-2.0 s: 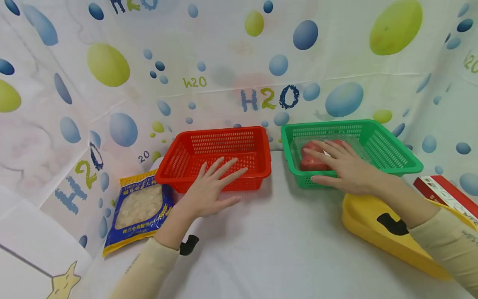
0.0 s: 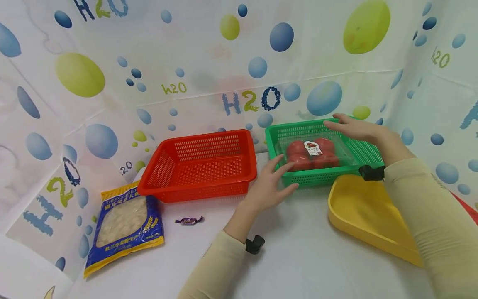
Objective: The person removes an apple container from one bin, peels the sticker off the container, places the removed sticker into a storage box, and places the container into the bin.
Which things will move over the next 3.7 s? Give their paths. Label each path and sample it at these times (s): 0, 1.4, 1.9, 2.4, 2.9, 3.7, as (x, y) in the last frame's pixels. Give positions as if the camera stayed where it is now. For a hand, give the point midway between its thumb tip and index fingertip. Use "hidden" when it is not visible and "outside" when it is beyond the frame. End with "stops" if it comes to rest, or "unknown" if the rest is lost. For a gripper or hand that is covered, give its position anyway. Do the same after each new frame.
clear plastic container of red fruit: (314, 153) (314, 153) (313, 154) (315, 151) (316, 147) (320, 118)
white sticker with red fruit picture: (313, 149) (313, 149) (313, 149) (312, 147) (311, 142) (319, 109)
left hand: (290, 173) (285, 169) (285, 170) (286, 170) (284, 170) (276, 159)
right hand: (323, 119) (334, 130) (335, 143) (333, 137) (332, 129) (343, 96)

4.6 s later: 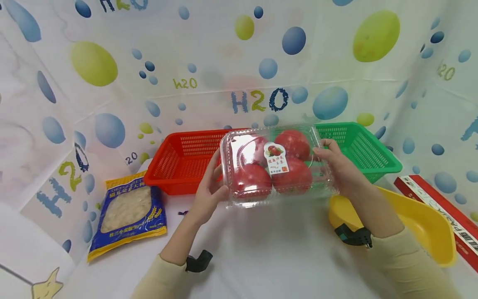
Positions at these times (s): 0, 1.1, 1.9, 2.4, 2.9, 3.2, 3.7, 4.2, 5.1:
clear plastic container of red fruit: (276, 164) (263, 211) stops
white sticker with red fruit picture: (276, 158) (264, 201) stops
left hand: (219, 167) (214, 205) (216, 207) (218, 208) (218, 207) (217, 207) (213, 202) (223, 196) (228, 199)
right hand: (308, 146) (295, 188) (293, 194) (293, 194) (294, 195) (294, 195) (296, 191) (286, 174) (253, 195)

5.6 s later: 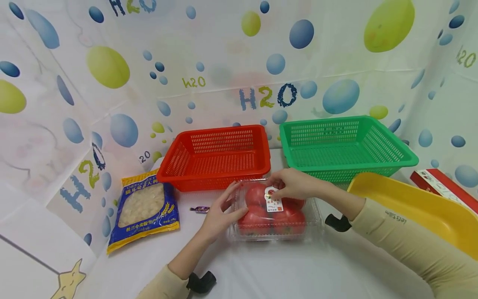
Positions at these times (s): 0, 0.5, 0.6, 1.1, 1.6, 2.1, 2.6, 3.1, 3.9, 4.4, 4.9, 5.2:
white sticker with red fruit picture: (273, 199) (275, 197) (277, 193) (313, 179) (351, 186) (365, 199) (365, 207) stops
right hand: (263, 192) (267, 187) (270, 183) (307, 170) (346, 178) (360, 190) (359, 198) (362, 195) (337, 180) (313, 182) (304, 190) (304, 194)

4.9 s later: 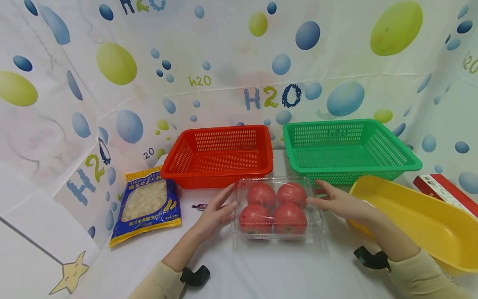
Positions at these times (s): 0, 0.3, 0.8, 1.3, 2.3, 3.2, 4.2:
clear plastic container of red fruit: (276, 208) (276, 208) (276, 208) (276, 208) (278, 207) (272, 189) (265, 161)
left hand: (230, 193) (230, 195) (232, 198) (232, 198) (231, 195) (220, 176) (211, 154)
right hand: (306, 191) (305, 195) (305, 196) (305, 197) (309, 195) (310, 175) (294, 149)

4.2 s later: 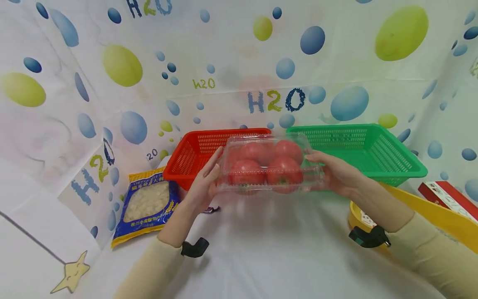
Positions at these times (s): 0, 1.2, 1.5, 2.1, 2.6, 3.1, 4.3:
clear plastic container of red fruit: (267, 164) (241, 139) (231, 136) (220, 136) (218, 140) (217, 151) (214, 155)
left hand: (214, 156) (179, 179) (177, 178) stops
right hand: (297, 153) (266, 126) (253, 125) (238, 124) (234, 129) (231, 141) (235, 145)

